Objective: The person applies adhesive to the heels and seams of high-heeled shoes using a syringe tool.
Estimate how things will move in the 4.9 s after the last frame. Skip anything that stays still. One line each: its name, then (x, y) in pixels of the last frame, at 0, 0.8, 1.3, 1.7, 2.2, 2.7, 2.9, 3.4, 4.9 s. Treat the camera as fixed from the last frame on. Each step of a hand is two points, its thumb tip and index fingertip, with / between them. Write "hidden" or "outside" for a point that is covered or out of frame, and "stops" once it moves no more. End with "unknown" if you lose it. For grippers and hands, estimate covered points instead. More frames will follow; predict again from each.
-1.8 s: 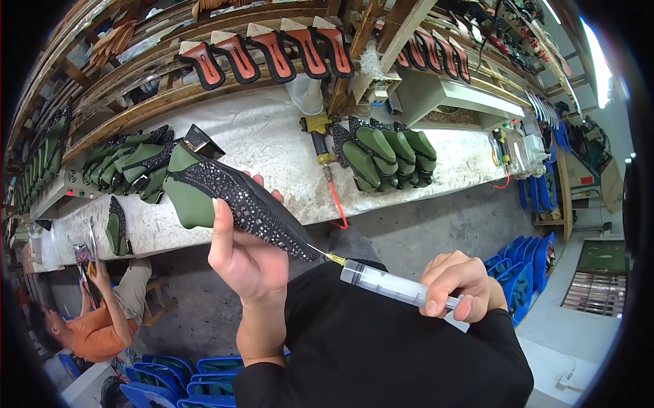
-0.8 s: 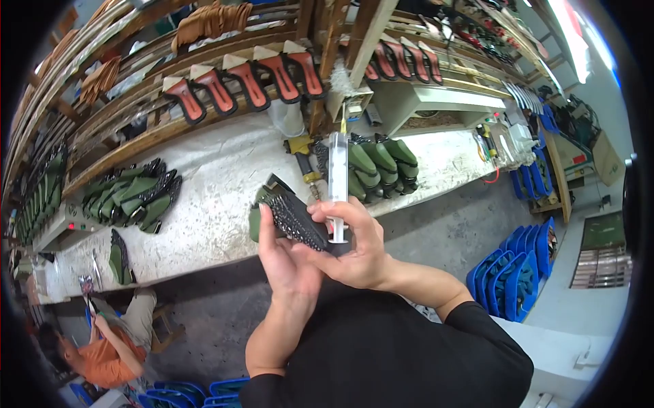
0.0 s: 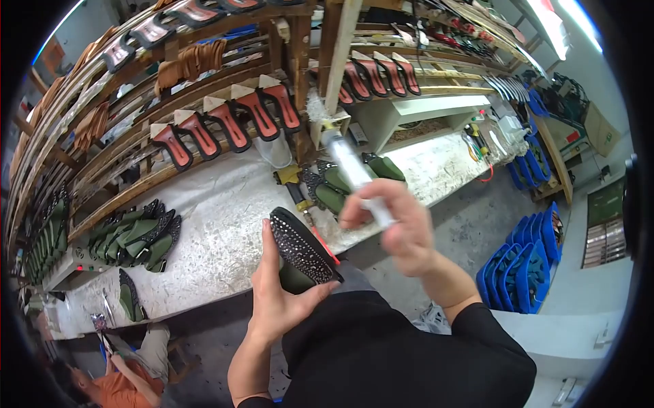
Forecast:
clear glue syringe: (357, 177) (342, 274) (338, 265) (340, 264) (344, 271) (339, 283) (336, 286) stops
black studded shoe on green last: (301, 252) (278, 261) (275, 260) (270, 261) (268, 260) (260, 262) (256, 262) (250, 264) (244, 265)
left hand: (329, 282)/(272, 222) (319, 308)/(243, 225) (316, 306)/(241, 223) (314, 308)/(238, 224) (312, 308)/(236, 225) (303, 307)/(225, 226) (296, 303)/(221, 225) (281, 295)/(214, 222) (230, 263)/(218, 224)
right hand: (370, 236)/(358, 193) (406, 345)/(377, 321) (404, 334)/(374, 308) (419, 328)/(384, 301) (419, 327)/(388, 305) (412, 333)/(383, 314) (409, 332)/(380, 314) (403, 330)/(375, 314) (401, 315)/(372, 309)

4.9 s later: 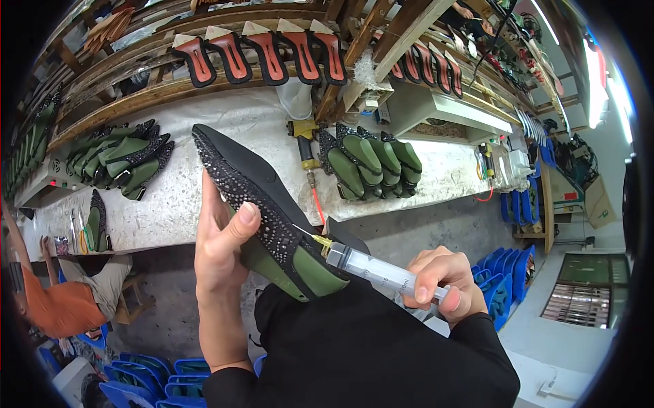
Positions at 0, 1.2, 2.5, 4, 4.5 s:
clear glue syringe: (380, 272) (379, 281) (496, 204) (391, 237) (393, 240)
black studded shoe on green last: (266, 216) (256, 215) (253, 215) (296, 220) (295, 220)
left hand: (255, 210)/(243, 158) (239, 208)/(230, 161) (250, 217)/(219, 146) (330, 284)/(263, 167) (332, 287)/(264, 170)
right hand: (452, 313)/(416, 301) (448, 314)/(418, 305) (555, 268)/(545, 239) (466, 310)/(425, 285) (468, 312)/(430, 287)

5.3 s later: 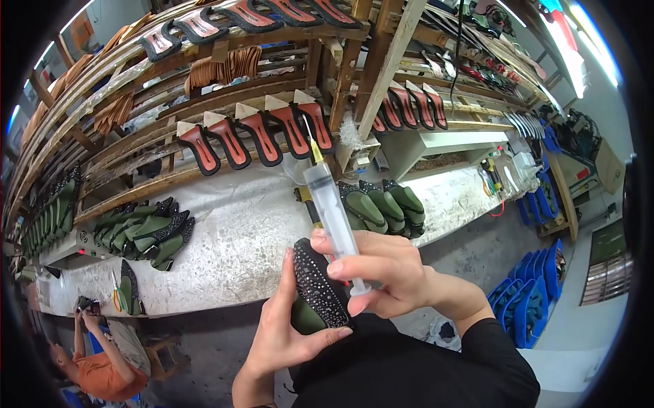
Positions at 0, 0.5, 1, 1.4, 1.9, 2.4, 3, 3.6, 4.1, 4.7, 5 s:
clear glue syringe: (333, 219) (372, 191) (398, 238) (408, 221) (410, 195) (337, 190) (187, 235) (186, 223) (405, 235) (483, 260) (477, 260)
black studded shoe on green last: (320, 291) (302, 275) (294, 255) (296, 249) (300, 235) stops
black studded shoe on green last: (130, 289) (130, 289) (130, 289) (130, 289) (130, 289) (130, 289) (130, 288) (142, 315) (292, 273) (396, 250) (395, 254)
left hand: (347, 334)/(293, 251) (326, 310)/(278, 242) (303, 250)/(274, 232) (305, 260)/(285, 246) (313, 247)/(294, 235) (244, 265)/(227, 270) (118, 300)/(123, 290) (121, 326)/(127, 310) (304, 298)/(299, 254) (447, 295)/(410, 226) (444, 300)/(410, 229)
right hand: (347, 317)/(329, 270) (386, 257)/(369, 218) (406, 270)/(397, 252) (419, 246)/(408, 233) (424, 217)/(411, 208) (362, 207)/(346, 199) (190, 262)/(192, 246) (190, 250)/(196, 233) (450, 265)/(416, 255) (520, 286)/(504, 281) (514, 285)/(497, 279)

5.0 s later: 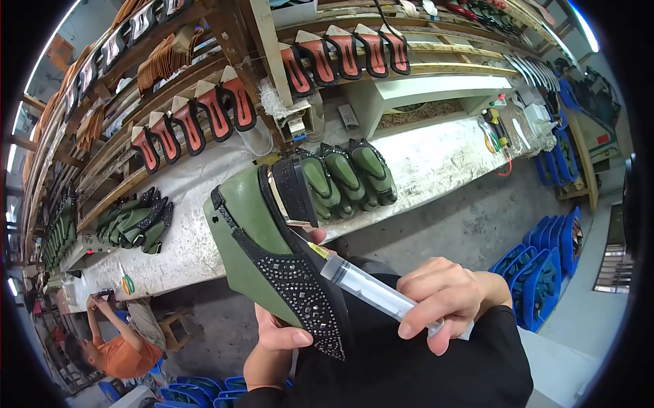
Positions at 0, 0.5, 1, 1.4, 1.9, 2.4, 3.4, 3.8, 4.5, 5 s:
clear glue syringe: (373, 292) (371, 292) (378, 291) (381, 293) (380, 303) (374, 301) (376, 302) (377, 214) (381, 184) (422, 276)
black studded shoe on green last: (276, 255) (271, 253) (272, 254) (260, 250) (239, 250) (237, 249) (234, 244) (268, 237) (349, 229) (325, 252)
left hand: (309, 335)/(284, 226) (303, 325)/(276, 223) (310, 320)/(274, 222) (309, 313)/(261, 221) (292, 300)/(229, 225) (267, 283)/(225, 225) (221, 250)/(223, 226) (245, 236)/(253, 223) (355, 253)/(331, 213) (352, 298)/(295, 214)
right hand: (431, 350)/(404, 330) (430, 339)/(403, 323) (437, 333)/(411, 319) (438, 329)/(415, 315) (430, 333)/(413, 322) (421, 330)/(406, 321) (425, 329)/(407, 319) (380, 303)/(375, 239) (353, 230)/(375, 186) (470, 335)/(444, 312)

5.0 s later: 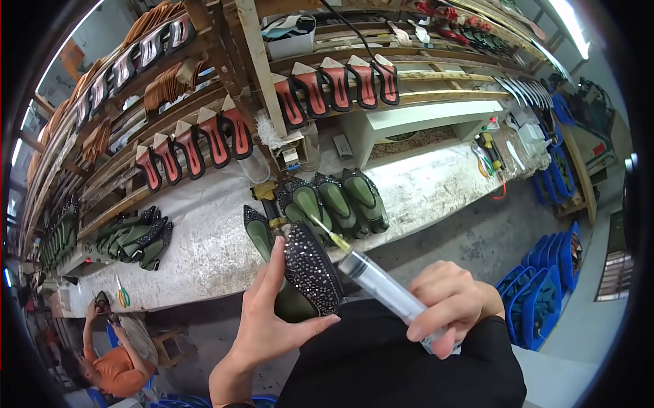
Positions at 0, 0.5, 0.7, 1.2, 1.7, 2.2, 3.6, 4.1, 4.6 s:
clear glue syringe: (388, 293) (369, 293) (367, 292) (367, 285) (368, 280) (370, 281) (356, 299) (351, 306) (347, 312)
black studded shoe on green last: (308, 273) (305, 278) (304, 278) (303, 277) (301, 273) (300, 268) (281, 271) (276, 274) (263, 273)
right hand: (438, 349)/(412, 327) (412, 358)/(389, 335) (412, 351)/(390, 330) (424, 341)/(398, 321) (420, 334)/(399, 315) (424, 328)/(403, 311) (413, 330)/(388, 322) (405, 335)/(382, 327) (399, 337)/(377, 331)

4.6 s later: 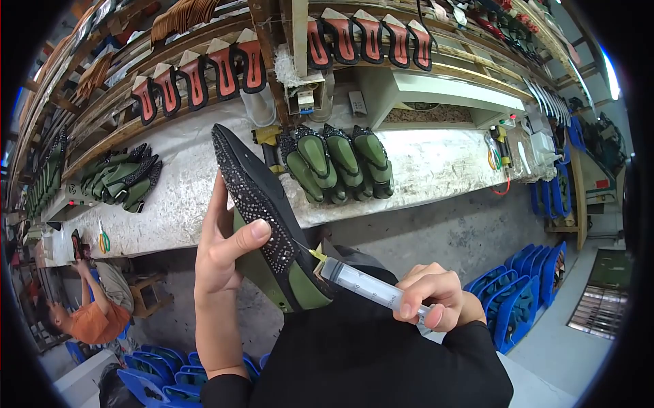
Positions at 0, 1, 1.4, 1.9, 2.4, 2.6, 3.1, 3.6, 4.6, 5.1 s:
clear glue syringe: (368, 287) (367, 290) (366, 291) (343, 290) (306, 186) (295, 179) (317, 170) (383, 165) (274, 72) (271, 111)
black studded shoe on green last: (268, 224) (258, 221) (252, 219) (228, 204) (214, 201) (218, 198) (243, 178) (270, 164) (272, 170) (272, 170)
left hand: (269, 232)/(241, 164) (249, 222)/(230, 163) (249, 225)/(225, 161) (230, 215)/(204, 145) (222, 194)/(199, 178) (228, 200)/(204, 188) (246, 196)/(233, 181) (285, 179)/(262, 168) (233, 252)/(221, 235) (163, 221)/(157, 221)

